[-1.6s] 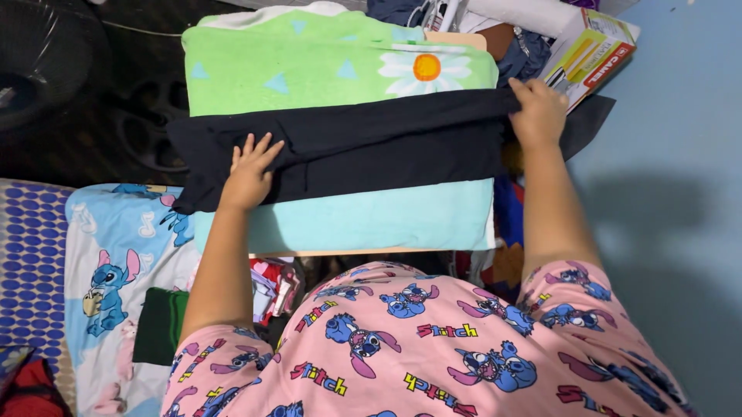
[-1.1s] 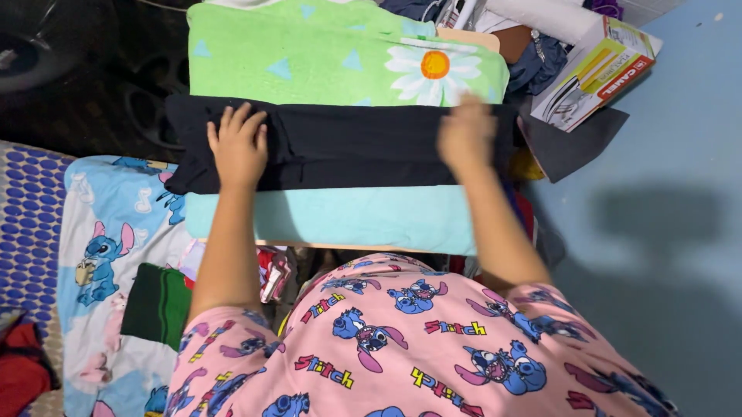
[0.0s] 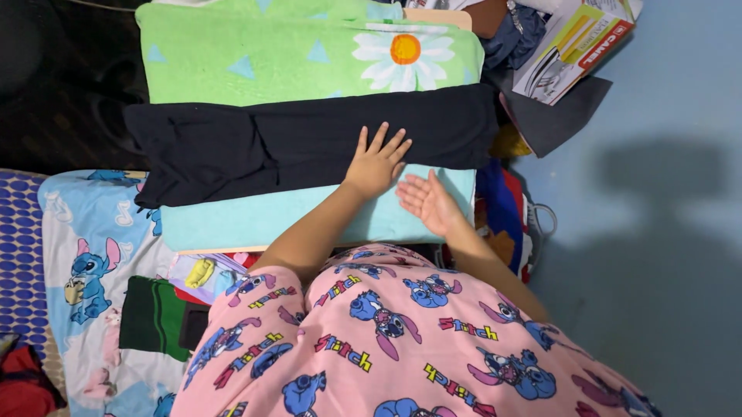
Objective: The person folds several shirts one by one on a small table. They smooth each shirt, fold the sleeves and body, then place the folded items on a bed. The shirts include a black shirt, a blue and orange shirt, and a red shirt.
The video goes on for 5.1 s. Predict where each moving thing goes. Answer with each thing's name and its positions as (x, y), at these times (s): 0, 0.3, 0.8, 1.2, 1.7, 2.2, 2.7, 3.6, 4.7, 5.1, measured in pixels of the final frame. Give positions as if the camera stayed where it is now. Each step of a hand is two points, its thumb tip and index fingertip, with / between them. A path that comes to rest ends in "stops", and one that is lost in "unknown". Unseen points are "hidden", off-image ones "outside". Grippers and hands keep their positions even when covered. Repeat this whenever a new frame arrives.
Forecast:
long black garment: (315, 144) (313, 143) (272, 149) (265, 147) (266, 135) (272, 140) (269, 148) (366, 137) (323, 138) (324, 136)
left hand: (402, 168)/(408, 139) (402, 178)/(409, 151) (331, 132)/(327, 119) (310, 146)/(289, 145) (311, 155)/(313, 158) (315, 131)/(295, 139) (306, 143)/(289, 132) (340, 159)/(331, 138) (300, 149)/(284, 125) (327, 177)/(324, 135)
right hand: (435, 170)/(408, 177) (464, 126)/(450, 115) (371, 168)/(365, 146) (384, 141)/(381, 124) (359, 172)/(355, 132) (389, 137)/(394, 118) (390, 119)/(397, 119) (459, 110)/(467, 90) (366, 155)/(366, 129) (364, 118)/(357, 116)

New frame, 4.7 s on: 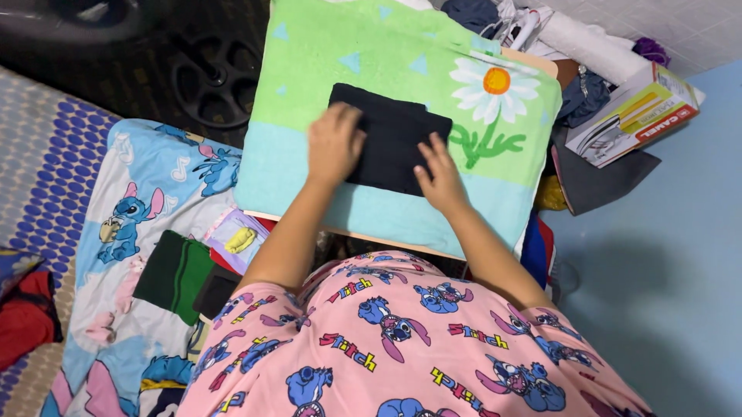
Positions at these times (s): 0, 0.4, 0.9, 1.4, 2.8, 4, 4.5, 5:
long black garment: (388, 139) (394, 138) (384, 123) (375, 118) (139, 372) (141, 327) (119, 341) (84, 367)
small folded black garment: (216, 292) (216, 292) (216, 292) (216, 292) (216, 292) (169, 284) (134, 327) (119, 352)
left hand: (365, 142)/(359, 115) (383, 176)/(394, 137) (359, 151)/(344, 134) (358, 139)/(336, 139) (120, 403)/(101, 394) (145, 350)/(130, 349) (147, 363)/(127, 357) (147, 376)/(118, 362)
right hand: (421, 167)/(430, 143) (437, 133)/(430, 129) (385, 191)/(389, 158) (400, 136)/(417, 131) (172, 329)/(187, 325) (146, 306)/(144, 284) (134, 335)/(142, 306) (142, 369)/(124, 353)

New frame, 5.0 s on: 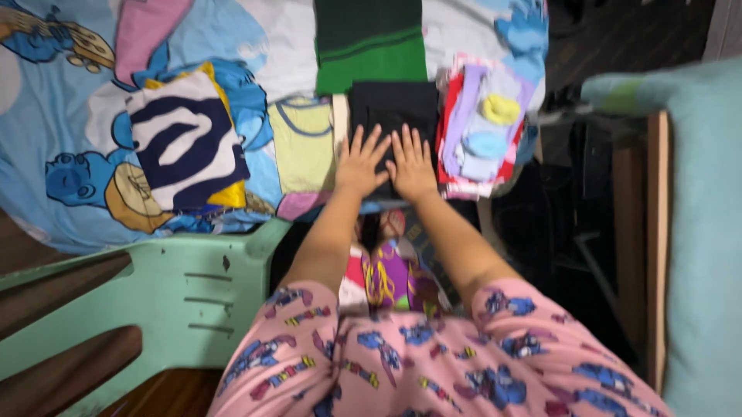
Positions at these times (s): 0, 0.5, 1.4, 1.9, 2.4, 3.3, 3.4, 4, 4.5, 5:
small folded black garment: (397, 130) (390, 164) stops
blue and orange shirt: (593, 394) (593, 394) (593, 394) outside outside outside outside outside outside outside
left hand: (384, 175)/(385, 136) (484, 306)/(518, 280) outside outside outside outside outside outside outside outside
right hand: (386, 164)/(394, 134) (553, 334)/(610, 322) outside outside outside outside outside outside outside outside

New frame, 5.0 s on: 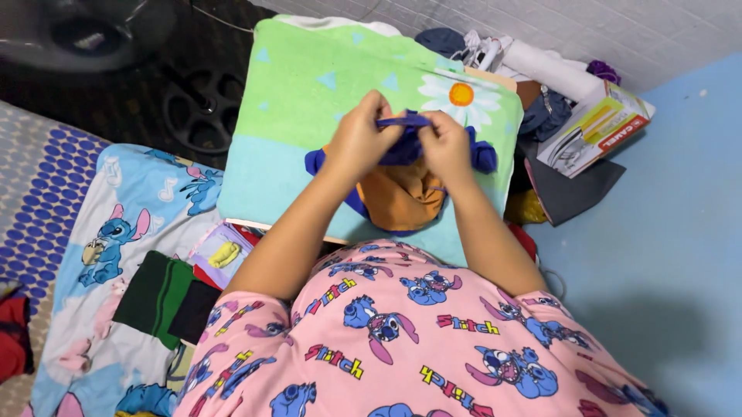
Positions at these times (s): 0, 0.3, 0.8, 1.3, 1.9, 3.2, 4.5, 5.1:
blue and orange shirt: (400, 168) (404, 165) (405, 155) (406, 154) (415, 120) (377, 140) (403, 157) (380, 147)
left hand: (398, 129)/(385, 122) (370, 122)/(366, 116) (377, 126)/(376, 114) (381, 126)/(402, 110) (301, 107)/(308, 98) (357, 78)/(370, 74) (390, 149)/(383, 126) (370, 110)/(378, 108)
right hand: (421, 128)/(416, 117) (414, 136)/(414, 123) (422, 147)/(424, 129) (442, 131)/(437, 123) (595, 64)/(575, 53) (412, 104)/(415, 87) (455, 101)/(446, 95) (387, 156)/(384, 139)

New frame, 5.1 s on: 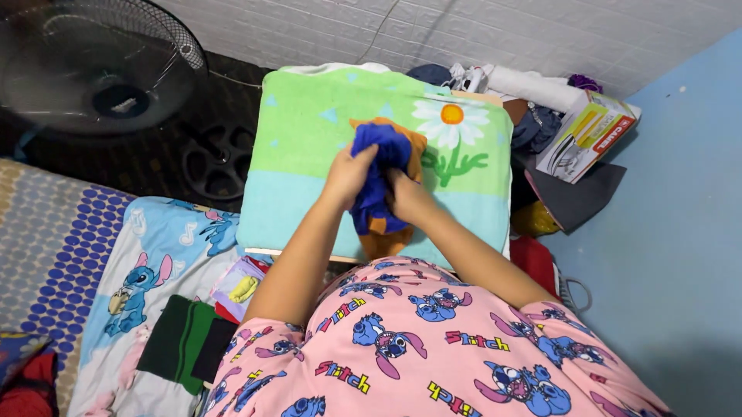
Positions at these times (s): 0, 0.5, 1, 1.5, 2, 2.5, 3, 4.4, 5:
blue and orange shirt: (384, 180) (392, 175) (378, 180) (384, 204) (386, 178) (386, 173) (393, 173) (373, 155) (397, 97)
left hand: (371, 147)/(378, 145) (383, 190)/(374, 176) (333, 152)/(361, 160) (391, 195)/(401, 194) (322, 135)/(310, 132) (386, 171)/(370, 174) (295, 178)/(283, 183) (298, 125)/(297, 120) (243, 91)/(237, 96)
right hand: (390, 188)/(387, 172) (400, 192)/(402, 189) (447, 184)/(448, 184) (394, 202)/(389, 185) (474, 153)/(467, 151) (471, 148)/(472, 152) (499, 154)/(508, 150) (465, 139)/(459, 120) (641, 52)/(612, 29)

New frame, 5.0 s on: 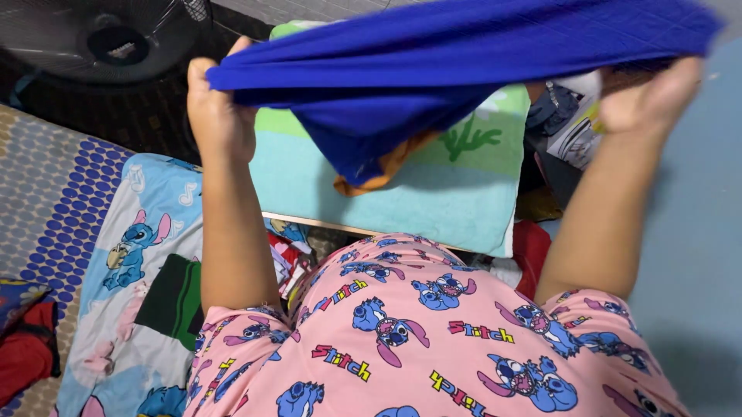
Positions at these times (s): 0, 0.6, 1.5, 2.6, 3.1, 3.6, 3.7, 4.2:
blue and orange shirt: (406, 81) (406, 145) (418, 123) (382, 109) (386, 130) (391, 134) (394, 130) outside
left hand: (244, 72)/(237, 77) (226, 110)/(212, 97) (247, 52)/(244, 36) (243, 194)/(250, 196) (264, 221)/(270, 226) (279, 226)/(270, 236) (273, 189)/(270, 199) outside
right hand: (671, 36)/(640, 11) (598, 147)/(598, 133) (417, 217)/(401, 200) (542, 123)/(527, 118) (521, 161)/(504, 162) (504, 174)/(499, 185) (506, 147)/(493, 157) (690, 6)/outside

